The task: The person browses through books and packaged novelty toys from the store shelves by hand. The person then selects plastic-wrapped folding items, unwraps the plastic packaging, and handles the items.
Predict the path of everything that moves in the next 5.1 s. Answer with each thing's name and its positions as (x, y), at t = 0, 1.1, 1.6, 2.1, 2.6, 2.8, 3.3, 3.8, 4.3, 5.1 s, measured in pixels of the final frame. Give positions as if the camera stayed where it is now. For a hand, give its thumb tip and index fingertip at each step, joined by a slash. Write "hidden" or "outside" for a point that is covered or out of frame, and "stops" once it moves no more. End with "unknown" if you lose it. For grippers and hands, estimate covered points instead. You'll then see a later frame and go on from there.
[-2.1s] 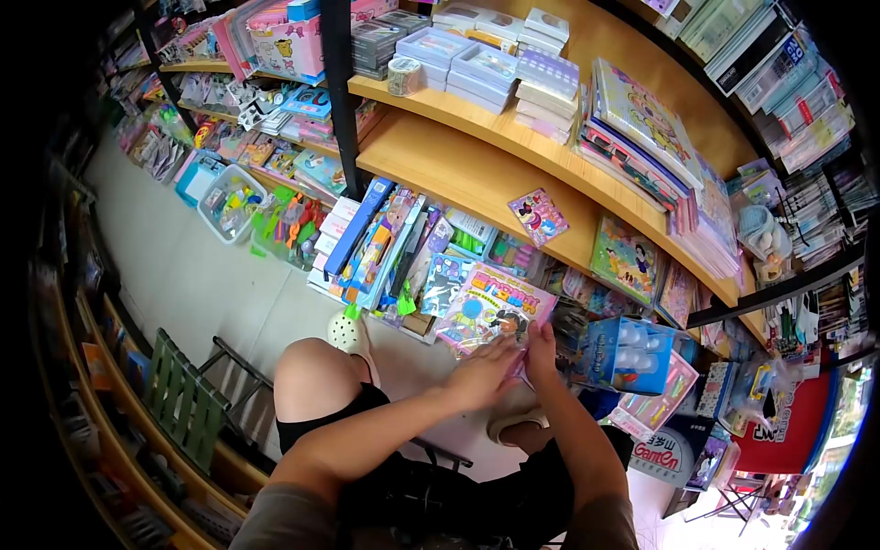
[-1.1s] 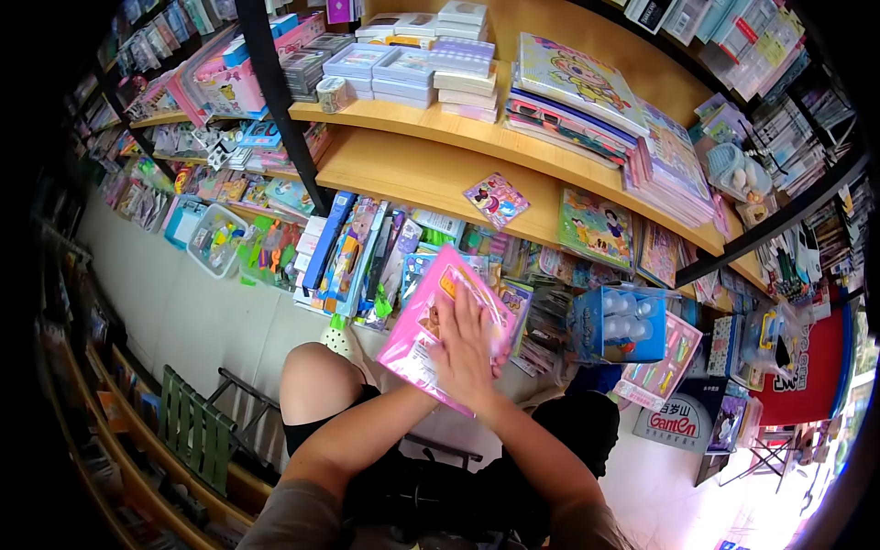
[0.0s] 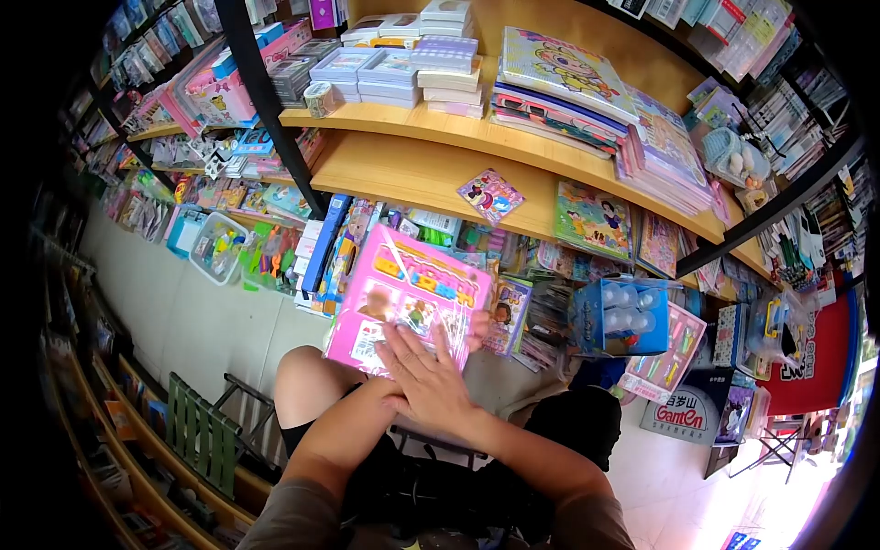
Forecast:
pink plastic-wrapped activity book: (408, 305) (593, 233) (592, 221) (592, 221) (592, 221) (592, 221) (595, 219) stops
stack of books with blue Kuromi cover: (470, 260) (470, 260) (470, 260) (423, 279) (442, 287) stops
left hand: (455, 296)/(485, 310) (458, 307)/(461, 313) (478, 356)/(476, 355) (469, 360)/(465, 359) (468, 370)/(464, 367) (477, 374)/(472, 370) (477, 375)/(472, 371) (473, 372)/(468, 368) (471, 373)/(466, 370) (466, 375)/(461, 374)
right hand: (384, 403)/(384, 344) (593, 260)/(571, 266) (489, 298)/(492, 310) (457, 303)/(482, 300) (481, 307)/(487, 315) (513, 283)/(514, 291) (578, 226)/(572, 227) (582, 231)/(576, 230) (547, 270)/(540, 280) (455, 286)/(464, 282)

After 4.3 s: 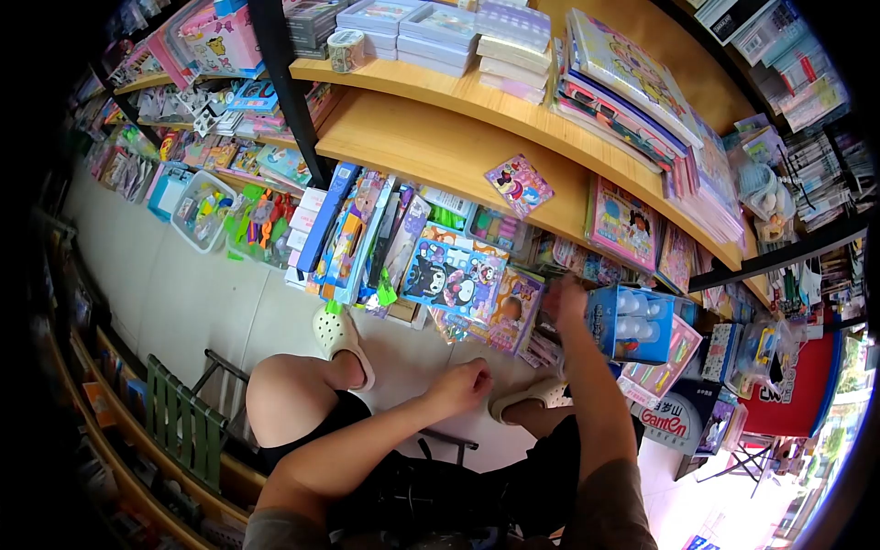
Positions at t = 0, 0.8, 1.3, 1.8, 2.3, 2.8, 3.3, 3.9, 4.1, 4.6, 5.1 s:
stack of books with blue Kuromi cover: (452, 276) (449, 275) (464, 298) (488, 356) (483, 338) (469, 334) (472, 335) (484, 339) (491, 337) (528, 260) (569, 205)
small pink cartoon booklet: (520, 186) (520, 186) (520, 186) (520, 186) (520, 186) (520, 186) (520, 186) (515, 187) (547, 207) (651, 295) (637, 295)
left hand: (490, 382)/(484, 378) (483, 383)/(477, 380) (454, 317)/(451, 310) (480, 358)/(477, 330) (474, 338)/(473, 324) (457, 335)/(458, 325) (463, 334)/(463, 326) (474, 340)/(472, 332) (483, 337)/(482, 327) (521, 252)/(521, 247) (567, 182)/(559, 165)
right hand: (570, 273)/(559, 281) (470, 279)/(478, 274) (491, 342)/(503, 315) (517, 350)/(523, 331) (511, 335)/(516, 318) (570, 226)/(572, 214) (585, 215)/(592, 200) (531, 221)/(530, 192) (572, 240)/(567, 209) (658, 334)/(661, 307) (646, 329)/(645, 307)

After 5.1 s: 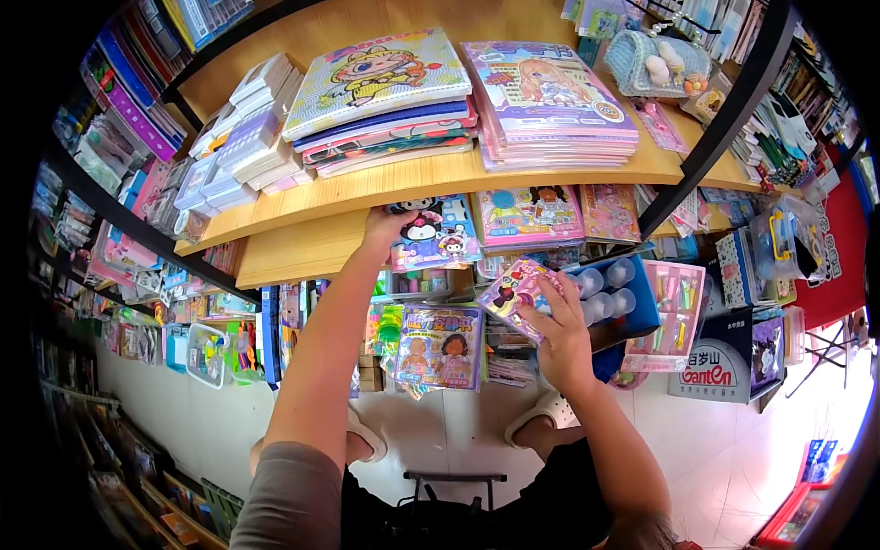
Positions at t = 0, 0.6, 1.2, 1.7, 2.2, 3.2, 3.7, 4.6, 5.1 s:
small pink cartoon booklet: (523, 296) (495, 341) (504, 339) (513, 342) stops
purple plastic-wrapped activity book: (439, 346) (439, 348) (431, 349) (361, 385) (362, 423) (383, 473) (322, 459) (355, 481) (371, 491)
green plastic-wrapped activity book: hidden hidden hidden (422, 373) (427, 397) (464, 443) (450, 421) (406, 458) (400, 450)
left hand: (416, 211)/(406, 198) (407, 343)/(386, 336) (410, 363)/(405, 355) (322, 400)/(319, 380) (327, 454)/(331, 432) (352, 474)/(352, 446) (313, 448)/(281, 415) (350, 442)/(376, 435) (352, 445)/(378, 439)
right hand: (549, 330)/(525, 310) (518, 349)/(499, 340) (523, 351)/(503, 339) (511, 369)/(505, 343) (445, 372)/(455, 359) (460, 433)/(452, 425) (514, 413)/(497, 407) (365, 481)/(365, 449) (407, 400)/(430, 366)

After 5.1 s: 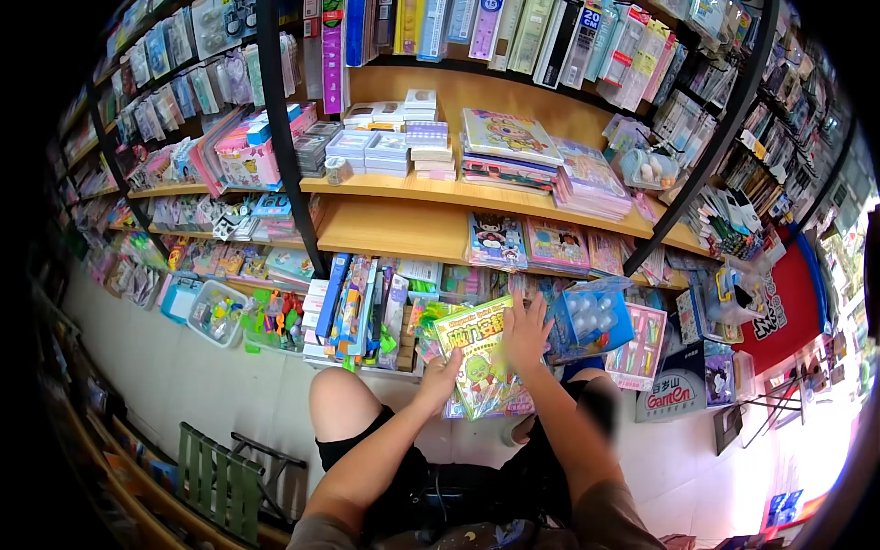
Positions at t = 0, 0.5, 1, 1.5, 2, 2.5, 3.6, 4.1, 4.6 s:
purple plastic-wrapped activity book: (451, 400) hidden hidden hidden hidden hidden (502, 345) (482, 354) (467, 343)
green plastic-wrapped activity book: (488, 357) (465, 349) (470, 329) (466, 334) (466, 341) (483, 354) (445, 380) (442, 410) hidden
left hand: (455, 349)/(465, 355) (407, 331)/(430, 331) (414, 325)/(435, 323) (416, 322)/(433, 323) (419, 328)/(439, 335) (429, 329)/(452, 332) (438, 329)/(450, 330) (431, 327)/(454, 334) (416, 323)/(441, 326)
right hand: (507, 313)/(524, 293) (426, 379)/(425, 342) (481, 381)/(480, 344) (519, 346)/(535, 310) (497, 335)/(506, 298) (541, 330)/(523, 332) (552, 325)/(547, 331) (435, 380)/(448, 340) (469, 331)/(489, 295)

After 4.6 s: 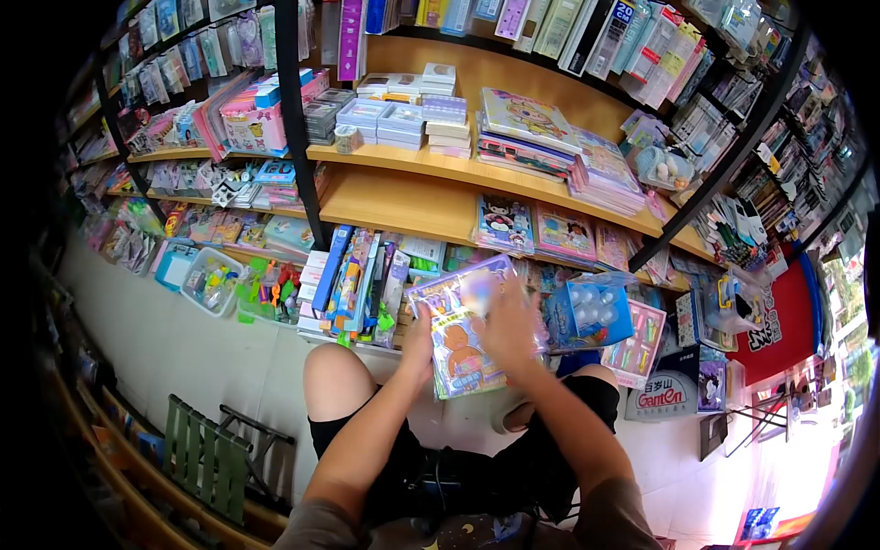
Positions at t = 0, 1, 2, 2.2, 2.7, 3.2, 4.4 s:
purple plastic-wrapped activity book: (472, 327) (482, 345) (473, 357) (471, 353) (552, 255) (571, 237) (563, 230)
left hand: (420, 304)/(446, 308) (426, 310)/(457, 312) (445, 320)/(417, 290) (437, 318)/(418, 300) (447, 314)/(454, 312) (448, 314)/(453, 318) (439, 273)/(443, 276)
right hand: (475, 316)/(499, 279) (505, 337)/(495, 325) (508, 374)/(507, 358) (503, 373)/(500, 365) (583, 270)/(581, 274) (595, 242)/(605, 241) (513, 335)/(542, 318)

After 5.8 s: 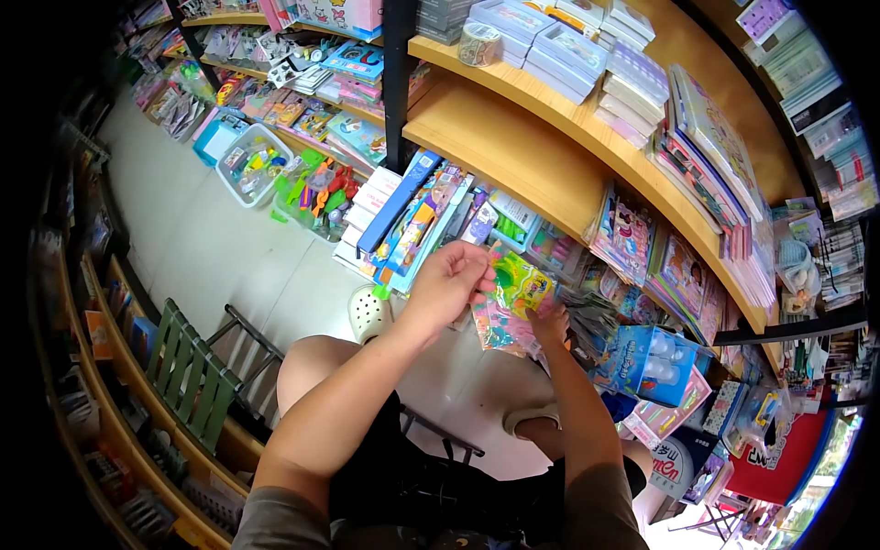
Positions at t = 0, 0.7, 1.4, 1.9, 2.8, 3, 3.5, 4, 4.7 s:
bunch of yellow-green and pink toy packets: (516, 297) (512, 294) (508, 399) (527, 437) (435, 254) (432, 242) (441, 224) (445, 213) (453, 213)
bunch of blue toy packets: hidden hidden (518, 304) (518, 304) (518, 303) (517, 300) (509, 303) (507, 304) (545, 312)
left hand: (485, 258)/(489, 263) (489, 269)/(493, 275) (511, 353)/(501, 332) (522, 418)/(528, 409) (432, 249)/(432, 241) (422, 232)/(427, 229) (432, 207)/(436, 207) (439, 196)/(443, 198) (449, 199)/(454, 199)
right hand: (525, 313)/(557, 306) (528, 297)/(537, 299) (534, 379)/(523, 366) (629, 426)/(584, 417) (513, 313)/(536, 311) (498, 303)/(547, 304) (503, 300)/(542, 297) (507, 300)/(532, 294) (557, 302)/(569, 295)

